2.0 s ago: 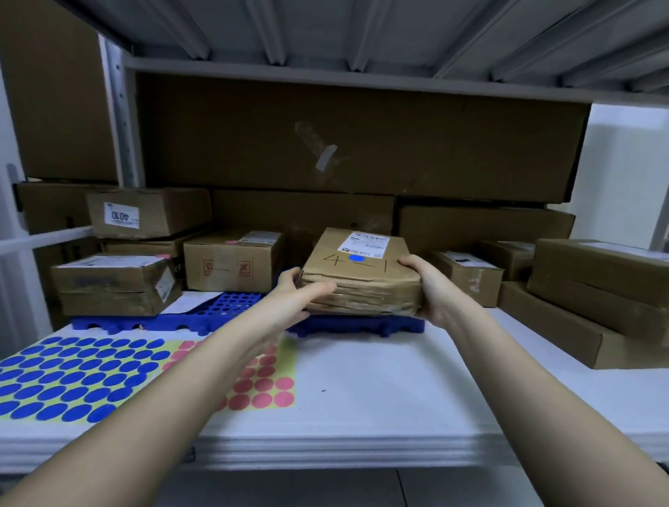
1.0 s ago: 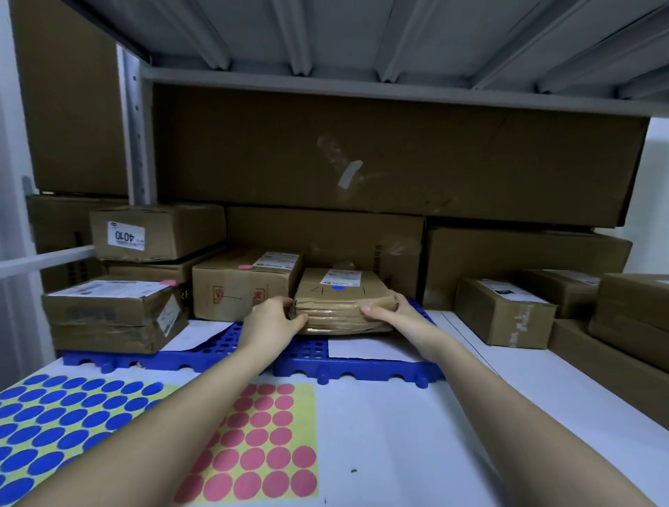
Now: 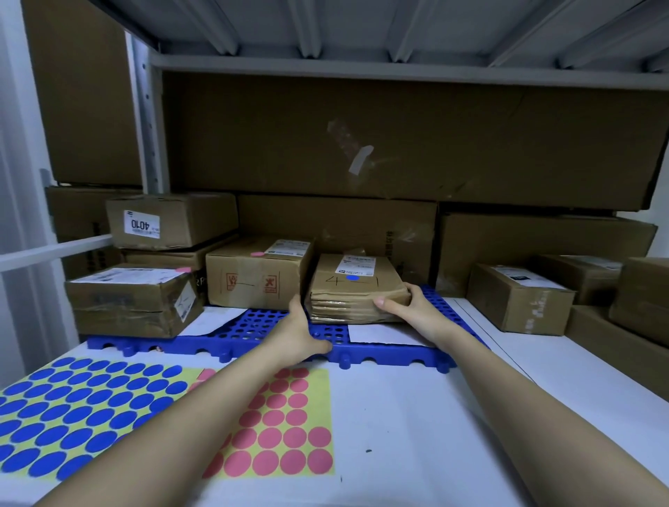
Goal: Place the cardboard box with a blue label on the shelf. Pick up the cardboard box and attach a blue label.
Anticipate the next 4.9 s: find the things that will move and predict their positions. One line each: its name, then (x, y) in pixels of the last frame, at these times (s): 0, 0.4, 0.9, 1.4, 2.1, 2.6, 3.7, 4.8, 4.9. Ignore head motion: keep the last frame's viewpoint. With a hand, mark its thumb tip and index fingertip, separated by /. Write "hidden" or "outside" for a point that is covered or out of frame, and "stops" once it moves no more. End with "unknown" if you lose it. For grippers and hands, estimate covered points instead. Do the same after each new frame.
tall taped cardboard box with shipping label: (644, 299) (644, 299) (644, 299) (644, 299) (644, 299) (644, 299) outside (469, 299) (467, 301)
left hand: (333, 342)/(298, 291) (333, 343)/(301, 294) (333, 343)/(298, 292) (332, 345)/(304, 292) (417, 319)/(410, 312) (627, 293)/(557, 274) outside (456, 363)/(403, 296) (453, 372)/(405, 300)
right hand: (375, 297)/(397, 280) (368, 291)/(394, 279) (367, 291)/(391, 282) (370, 289)/(408, 273) (468, 334)/(485, 317) outside outside (517, 351)/(503, 305) (516, 359)/(508, 306)

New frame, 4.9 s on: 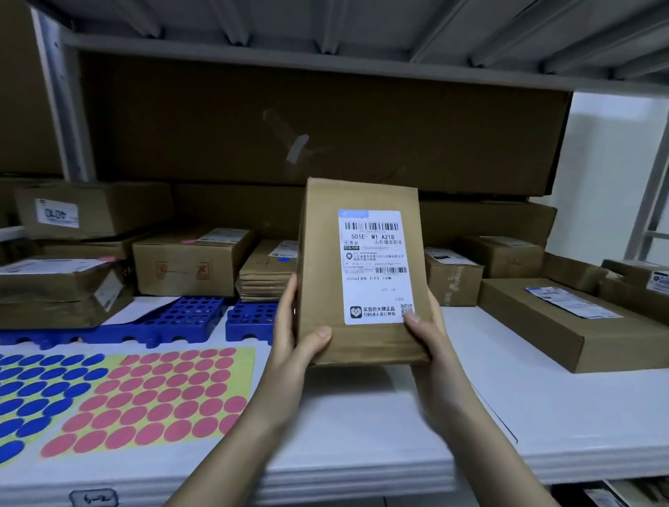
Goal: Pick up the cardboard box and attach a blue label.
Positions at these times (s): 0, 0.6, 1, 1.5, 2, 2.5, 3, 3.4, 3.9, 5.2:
tall taped cardboard box with shipping label: (362, 272) (355, 289) (354, 291) (350, 289) (363, 310) (376, 333) stops
left hand: (342, 332)/(305, 273) (324, 313)/(297, 273) (308, 332)/(303, 287) (307, 315)/(300, 279) (308, 294)/(316, 286) (325, 313)/(341, 316) (238, 309)/(250, 294) (107, 336)/(120, 324) (66, 361)/(82, 348) (82, 359)/(108, 344)
right hand: (396, 318)/(401, 276) (393, 339)/(403, 279) (387, 340)/(407, 286) (397, 334)/(398, 281) (427, 303)/(390, 303) (439, 301)/(397, 313) (411, 287)/(392, 276) (112, 331)/(111, 330) (99, 356)/(85, 363) (97, 368)/(90, 369)

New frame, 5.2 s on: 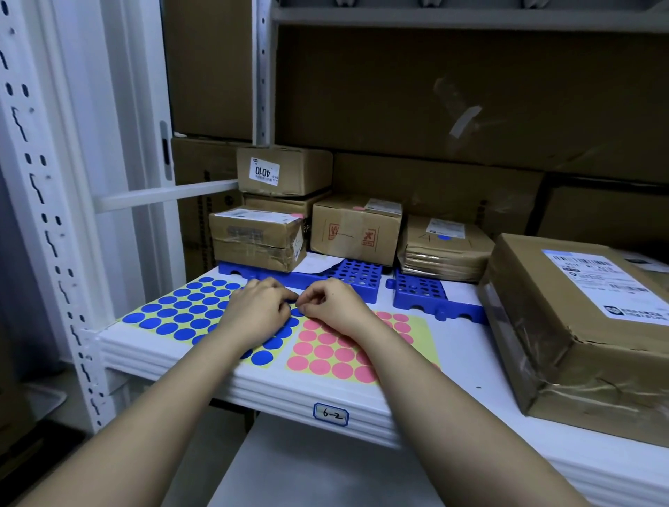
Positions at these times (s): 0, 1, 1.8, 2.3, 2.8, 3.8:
round blue sticker: (297, 312) (292, 312) (305, 296) (305, 252) (395, 230) (603, 303)
left hand: (287, 297)/(300, 289) (287, 297)/(297, 292) (284, 299)/(292, 291) (294, 232)/(302, 249) (390, 221)/(397, 223) (610, 290)/(603, 296)
right hand: (297, 307)/(294, 307) (289, 310)/(295, 307) (306, 289)/(306, 295) (312, 243)/(311, 248) (408, 218)/(416, 205) (618, 288)/(626, 298)

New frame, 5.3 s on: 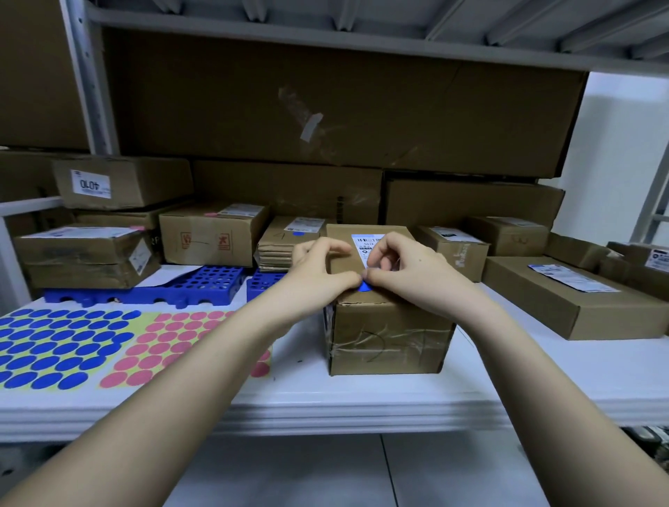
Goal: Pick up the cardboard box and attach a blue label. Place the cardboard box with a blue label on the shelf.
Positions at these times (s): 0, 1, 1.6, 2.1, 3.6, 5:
tall taped cardboard box with shipping label: (385, 303) (385, 303) (386, 278) (385, 257) (380, 236) (377, 239)
round blue sticker: (364, 285) (359, 283) (362, 290) (358, 294) (366, 214) (364, 217)
left hand: (358, 273)/(355, 246) (329, 261)/(316, 258) (358, 286)/(343, 260) (344, 280)/(326, 246) (333, 247)/(327, 228) (329, 247)/(323, 230)
right hand: (361, 270)/(369, 265) (429, 249)/(439, 238) (430, 280)/(408, 269) (430, 287)/(423, 249) (410, 204)/(399, 226) (391, 223)/(421, 236)

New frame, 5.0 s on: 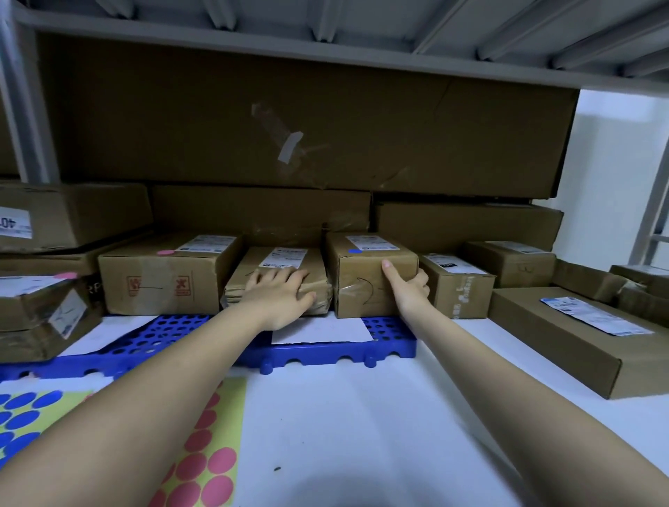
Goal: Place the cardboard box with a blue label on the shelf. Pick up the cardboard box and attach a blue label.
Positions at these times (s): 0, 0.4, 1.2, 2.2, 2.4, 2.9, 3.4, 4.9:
tall taped cardboard box with shipping label: (370, 274) (390, 279) stops
wide flat cardboard box with shipping label: (587, 335) (587, 335) (587, 335) (577, 332) (577, 333) (583, 346) (544, 311) (327, 298)
left hand: (314, 289)/(307, 266) (322, 254)/(320, 232) (497, 324)/(453, 299) (626, 342)/(600, 359) (635, 341)/(586, 351) (621, 349)/(558, 346) (559, 311)/(498, 323) (255, 289)/(269, 292)
right hand: (386, 257)/(420, 269) (403, 254)/(419, 227) (538, 303)/(524, 294) (640, 327)/outside (652, 327)/outside outside outside (384, 312)/(390, 278)

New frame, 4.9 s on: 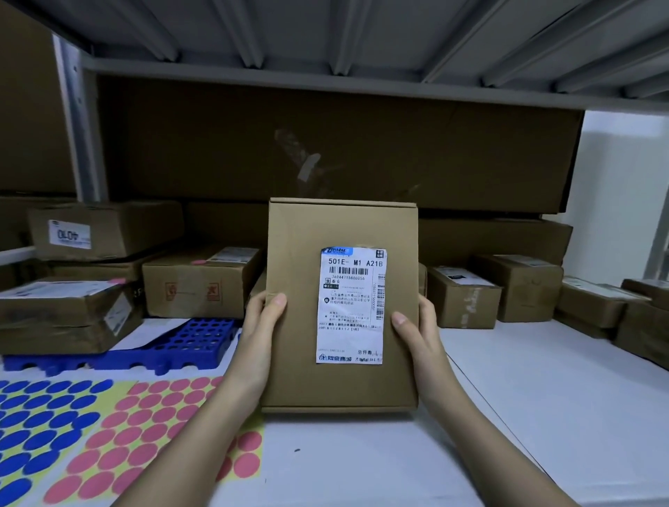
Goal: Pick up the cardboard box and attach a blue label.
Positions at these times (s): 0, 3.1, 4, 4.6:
wide flat cardboard box with shipping label: (341, 305) (378, 390) (391, 383) (391, 383)
left hand: (279, 293)/(290, 297) (307, 351)/(306, 347) (32, 364)/(55, 361) (87, 415)/(87, 402)
right hand: (391, 315)/(397, 286) (414, 337)/(415, 343) (88, 363)/(77, 373) (87, 413)/(82, 412)

